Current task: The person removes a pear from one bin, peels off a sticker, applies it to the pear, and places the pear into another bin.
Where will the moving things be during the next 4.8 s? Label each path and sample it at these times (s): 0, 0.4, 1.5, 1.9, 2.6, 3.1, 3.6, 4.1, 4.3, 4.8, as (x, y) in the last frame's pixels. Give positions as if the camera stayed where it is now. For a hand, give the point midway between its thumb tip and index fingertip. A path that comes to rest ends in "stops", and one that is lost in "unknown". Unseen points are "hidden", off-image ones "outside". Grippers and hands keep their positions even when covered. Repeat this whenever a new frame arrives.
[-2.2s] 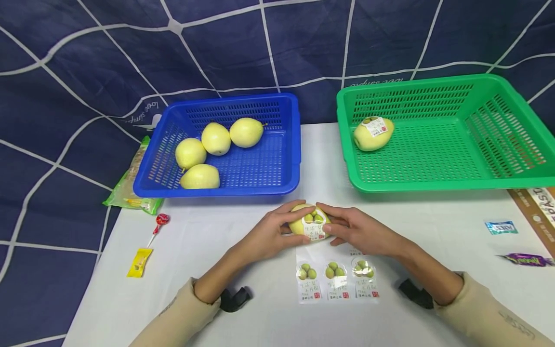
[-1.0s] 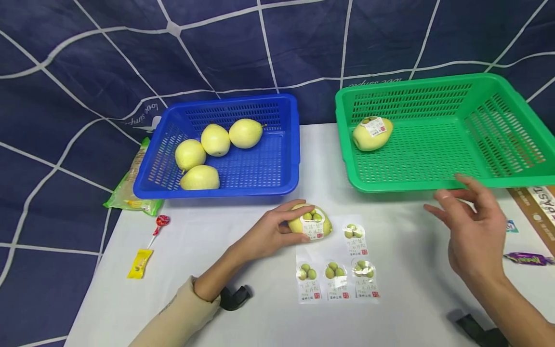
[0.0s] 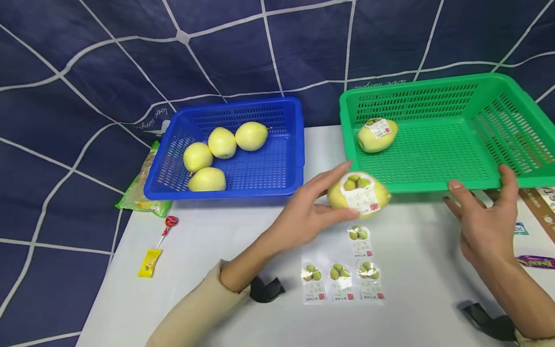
yellow pear: (358, 196) (413, 144) (405, 159) (395, 151) stops
left hand: (356, 190) (409, 138) (403, 132) (283, 166) (198, 191) stops

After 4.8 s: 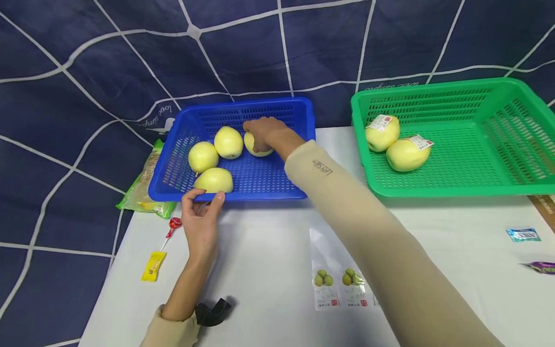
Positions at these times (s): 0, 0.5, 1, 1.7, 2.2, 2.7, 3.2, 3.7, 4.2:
yellow pear: (259, 142) (266, 141) (327, 198) (336, 219) stops
left hand: (207, 193) (207, 194) (207, 193) (207, 193) (249, 220) (324, 217) (327, 221) stops
right hand: (245, 137) (251, 135) (324, 190) (332, 219) (333, 210) (336, 216) (358, 225) (373, 243) (375, 246)

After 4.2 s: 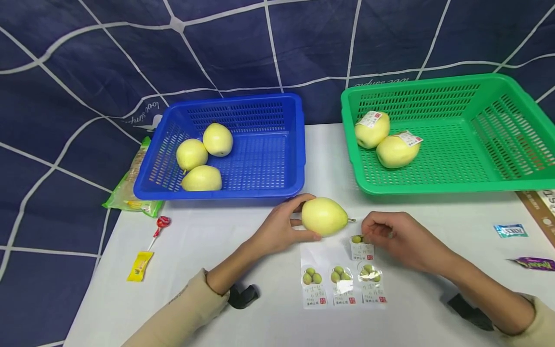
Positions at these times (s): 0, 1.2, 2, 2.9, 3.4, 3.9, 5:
white pear-picture sticker: (362, 246) (328, 219) (328, 218) (327, 222) stops
right hand: (363, 244) (325, 217) (323, 226) (323, 213) (327, 209) (328, 209) (332, 209)

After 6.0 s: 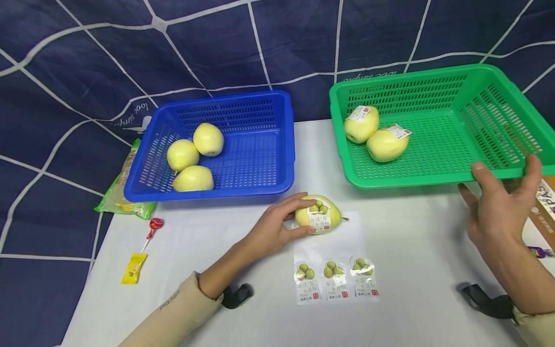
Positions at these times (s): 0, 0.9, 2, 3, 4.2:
yellow pear: (318, 214) (379, 156) (385, 153) (377, 153) (377, 153)
white pear-picture sticker: (319, 216) (380, 155) (396, 151) (375, 149) (375, 149)
left hand: (313, 220) (371, 153) (393, 147) (323, 125) (183, 192)
right hand: (509, 155) (506, 158) (507, 159) (506, 162) (471, 183)

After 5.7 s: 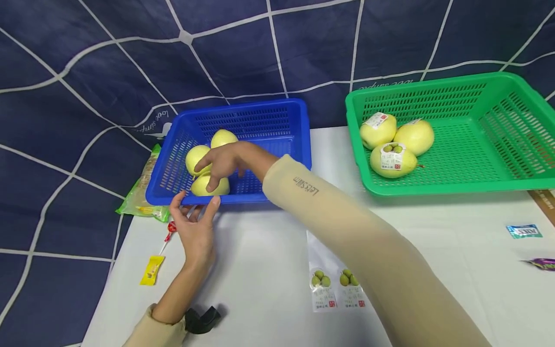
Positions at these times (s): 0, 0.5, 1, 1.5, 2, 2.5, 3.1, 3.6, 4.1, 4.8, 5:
yellow pear: (211, 184) (210, 185) (211, 185) (220, 183) (213, 152) (289, 178) (342, 227) (343, 227) (341, 228) stops
left hand: (194, 194) (194, 195) (196, 195) (195, 194) (196, 195) (195, 195) (193, 196) (241, 229) (329, 223) stops
right hand: (194, 180) (198, 186) (197, 185) (205, 183) (201, 146) (287, 174) (341, 231) (346, 228) (345, 232) (335, 260) (323, 279)

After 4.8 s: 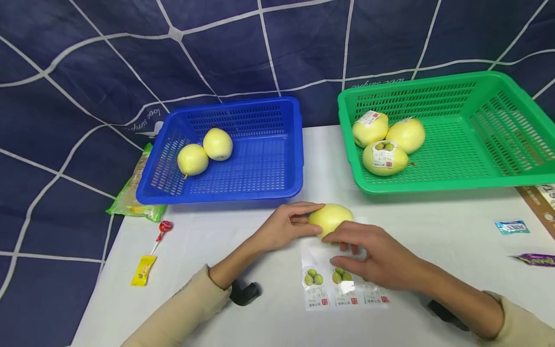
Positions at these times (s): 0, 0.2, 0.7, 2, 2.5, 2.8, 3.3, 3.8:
white pear-picture sticker: (315, 287) (315, 287) (312, 292) (335, 232) (338, 229) (336, 224) (336, 224) (335, 228)
right hand: (326, 258) (315, 277) (316, 288) (346, 229) (337, 223) (334, 229) (333, 228) (342, 220)

